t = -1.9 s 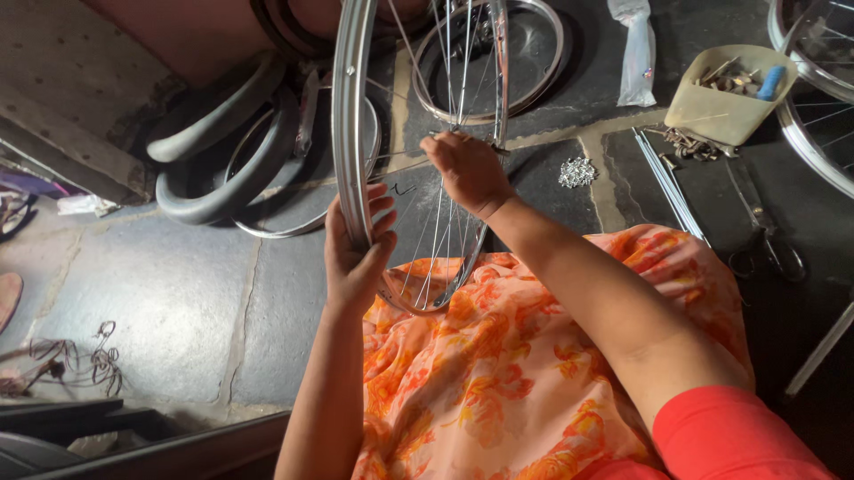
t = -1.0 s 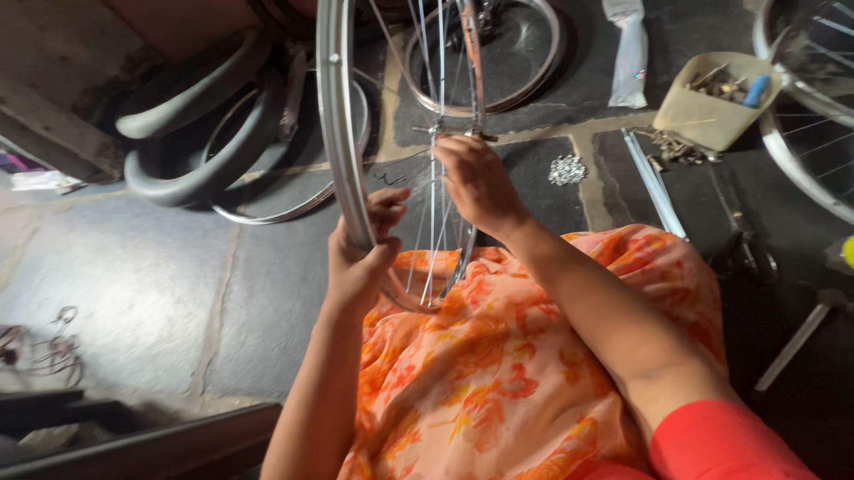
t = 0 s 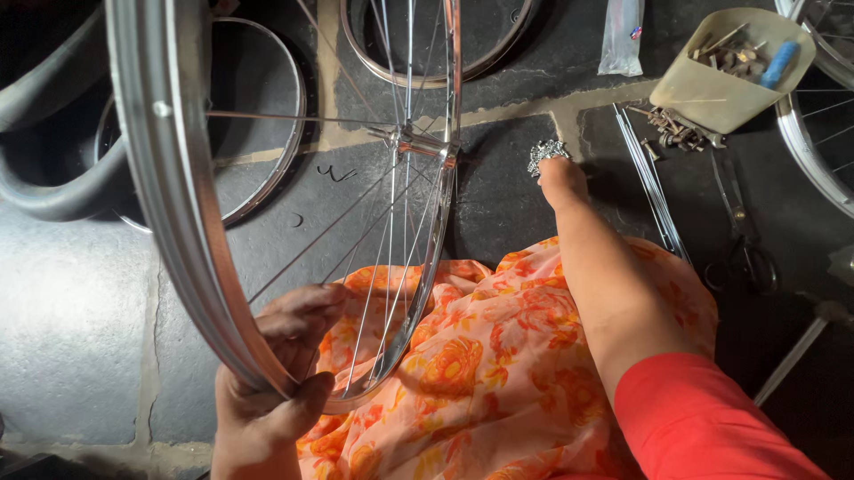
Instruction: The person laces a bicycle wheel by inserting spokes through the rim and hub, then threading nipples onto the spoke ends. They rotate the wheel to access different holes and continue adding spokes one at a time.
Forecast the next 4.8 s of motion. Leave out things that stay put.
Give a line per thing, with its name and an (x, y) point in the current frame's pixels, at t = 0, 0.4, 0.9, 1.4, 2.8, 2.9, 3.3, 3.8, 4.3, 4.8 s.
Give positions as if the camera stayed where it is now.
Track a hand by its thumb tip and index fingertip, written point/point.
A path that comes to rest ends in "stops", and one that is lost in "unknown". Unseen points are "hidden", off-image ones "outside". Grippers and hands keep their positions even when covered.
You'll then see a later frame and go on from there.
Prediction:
partly laced silver bicycle wheel: (354, 140) (349, 146) (384, 169) (395, 188) (332, 213) (333, 212) (327, 235) (324, 238) (312, 242) (316, 239)
small silver spoke nipple: hidden hidden hidden hidden hidden (527, 341) (450, 349) (445, 347) hidden hidden
left hand: (332, 386)/(310, 327) (337, 370)/(316, 316) (418, 304)/(393, 280) (483, 319)/(467, 290) (438, 294)/(442, 282) (441, 287)/(446, 278) (447, 293)/(452, 279) (444, 300)/(451, 285) (437, 305)/(445, 290) (442, 300)/(452, 288)
right hand: (545, 166)/(543, 172) (544, 166)/(544, 164) (504, 256)/(501, 252) (471, 394)/(473, 387) (509, 370)/(507, 368) (530, 348)/(533, 346) (456, 348)/(449, 349) (455, 354)/(448, 363) stops

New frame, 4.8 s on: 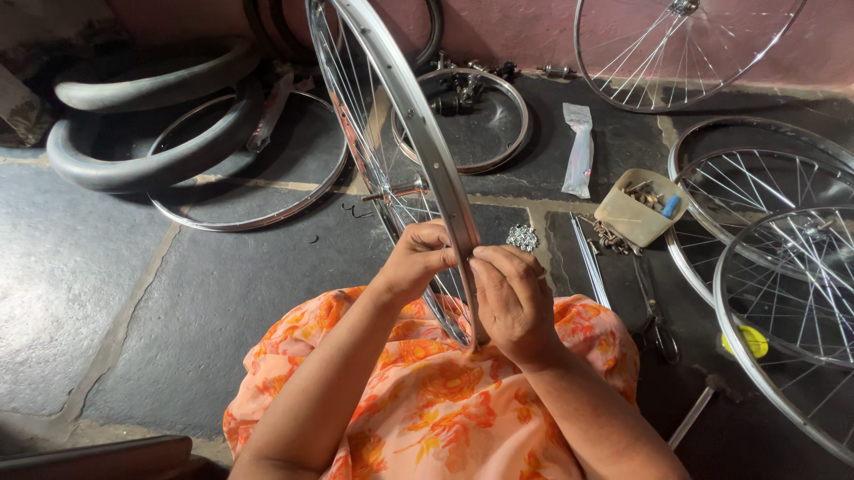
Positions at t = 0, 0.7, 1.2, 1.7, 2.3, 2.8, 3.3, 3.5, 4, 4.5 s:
partly laced silver bicycle wheel: (402, 184) (395, 186) (388, 187) (384, 189) (396, 185) (398, 182) (399, 186) stops
right hand: (476, 265)/(473, 255) (472, 277)/(466, 258) (462, 276)/(458, 258) (465, 269)/(466, 262) (462, 318)/(495, 274) (462, 320)/(487, 277) (461, 320)/(484, 277) stops

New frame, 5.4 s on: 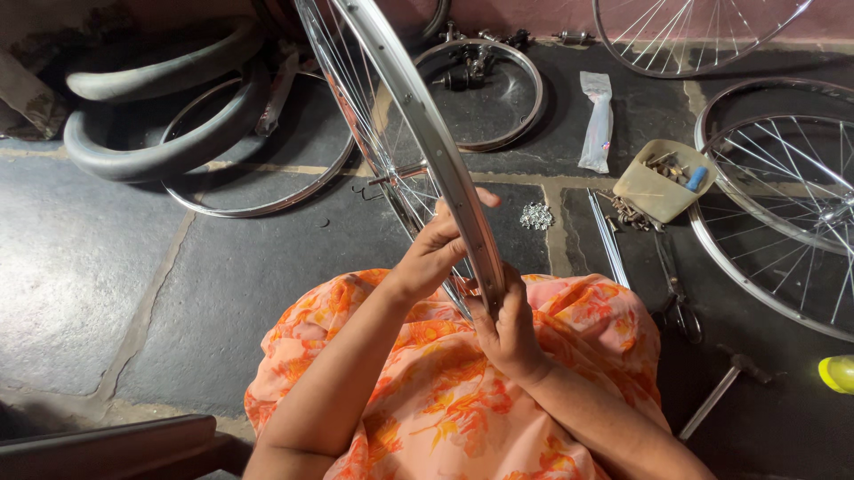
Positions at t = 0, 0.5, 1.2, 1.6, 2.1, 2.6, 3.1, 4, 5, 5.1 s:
partly laced silver bicycle wheel: (403, 168) (407, 166) (405, 167) (399, 151) (398, 156) (402, 149) (396, 149) (375, 135) (372, 127) (370, 127)
left hand: (478, 243)/(490, 252) (473, 251)/(476, 240) (476, 238)/(491, 224) (453, 250)/(423, 196) (378, 273)/(379, 226) (364, 226)/(322, 173) (351, 256)/(346, 199) (304, 259)/(294, 202) (267, 208)/(251, 153) (266, 212)/(249, 152)
right hand: (473, 301)/(493, 262) (474, 299)/(491, 262) (474, 301)/(493, 264) (423, 316)/(432, 267) (512, 258)/(520, 233) (522, 243)/(524, 229) (531, 242)/(533, 234) (617, 254)/(623, 257) (550, 159)/(547, 155) (566, 158)/(550, 154)

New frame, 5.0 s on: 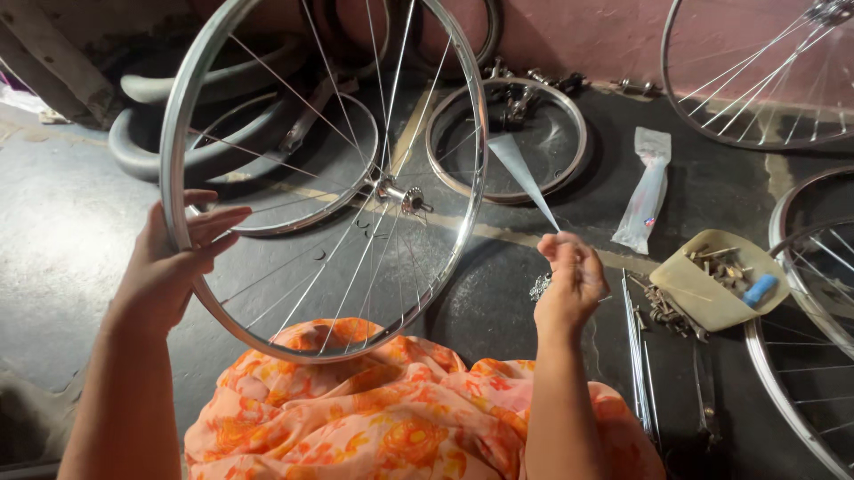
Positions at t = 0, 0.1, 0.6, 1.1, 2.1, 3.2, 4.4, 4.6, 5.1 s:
partly laced silver bicycle wheel: (354, 180) (351, 179) (359, 186) (364, 189) (366, 187) (390, 210) (385, 209) stops
thin steel spoke: (544, 213) (541, 212) (502, 229) (501, 225) (458, 228) (390, 204) (359, 146) (363, 147) (368, 121)
left hand: (210, 260)/(207, 197) (207, 265)/(204, 196) (214, 267)/(208, 200) (221, 272)/(218, 202) (223, 278)/(218, 206) (345, 194)/(356, 201) (374, 93)/(317, 87) (385, 77)/(346, 63) (358, 68)/(372, 66)
right hand: (560, 244)/(559, 237) (581, 245)/(563, 234) (573, 242)/(542, 239) (577, 241)/(546, 238) (534, 236)/(524, 236) (461, 239)/(460, 232) (451, 246)/(450, 219) stops

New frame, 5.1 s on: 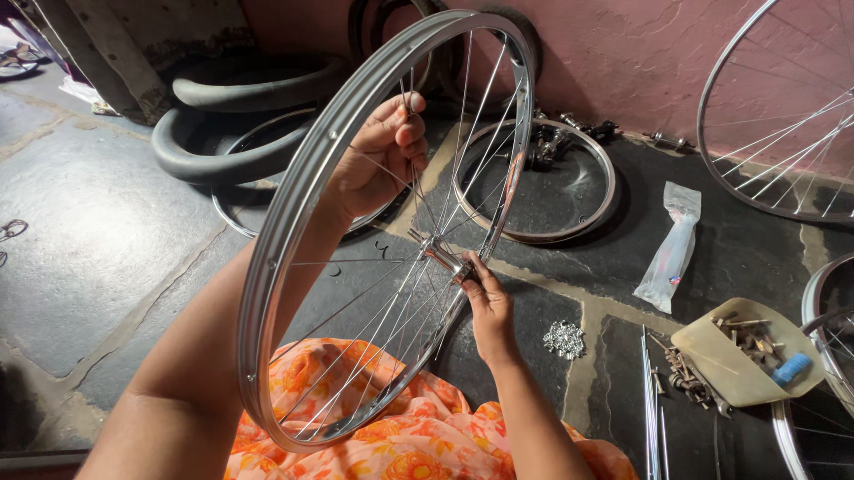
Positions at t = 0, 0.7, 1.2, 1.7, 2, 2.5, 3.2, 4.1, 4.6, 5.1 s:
partly laced silver bicycle wheel: (403, 237) (385, 240) (377, 245) (372, 254) (379, 235) (385, 225) (409, 259) (389, 268) (365, 269) (369, 277)
thin steel spoke: (408, 153) (334, 256) hidden hidden hidden hidden hidden hidden hidden hidden
left hand: (406, 103)/(419, 103) (254, 251)/(302, 247) (281, 341)/(297, 284) (277, 367)/(309, 327) (272, 358)/(293, 327) (276, 370)/(302, 334) (347, 384)/(347, 359) (406, 385)/(431, 371) (427, 382)/(427, 363) (404, 381)/(407, 384)
right hand: (467, 281)/(469, 254) (420, 255)/(418, 237) (431, 260)/(421, 250) (569, 322)/(563, 288) (585, 358)/(584, 349) (549, 350)/(555, 346) (480, 396)/(467, 394) outside outside outside

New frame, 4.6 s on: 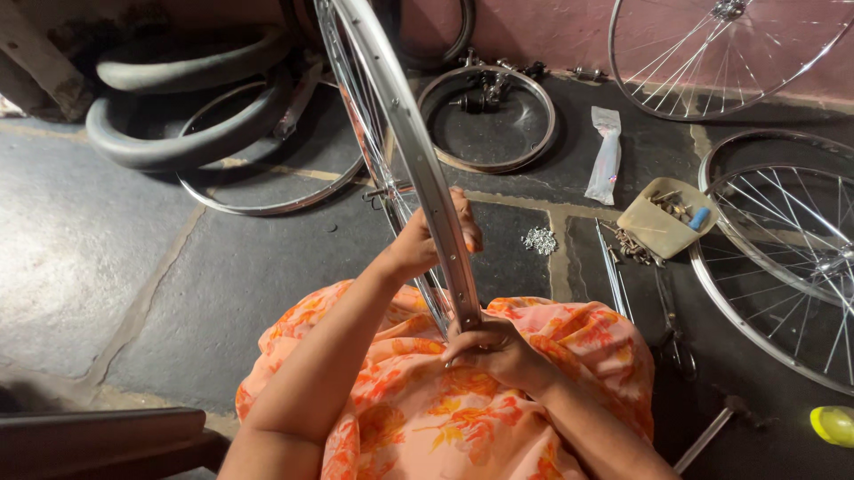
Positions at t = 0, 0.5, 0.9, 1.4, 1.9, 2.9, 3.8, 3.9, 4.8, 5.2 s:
small silver spoke nipple: (447, 367) (462, 321) (477, 275) (453, 253) hidden hidden hidden hidden (472, 264) hidden
left hand: (478, 249)/(473, 237) (459, 255)/(460, 257) (460, 249)/(465, 249) (451, 253)/(460, 249) (460, 259)/(468, 253) (458, 248)/(465, 246) stops
right hand: (453, 368)/(450, 361) (471, 376)/(465, 370) (482, 278)/(483, 266) (460, 269)/(455, 254) (471, 269)/(464, 260) (469, 263)/(469, 257) (464, 262)/(464, 254) (466, 263)/(464, 254) (472, 267)/(480, 262) (461, 266)/(463, 258)

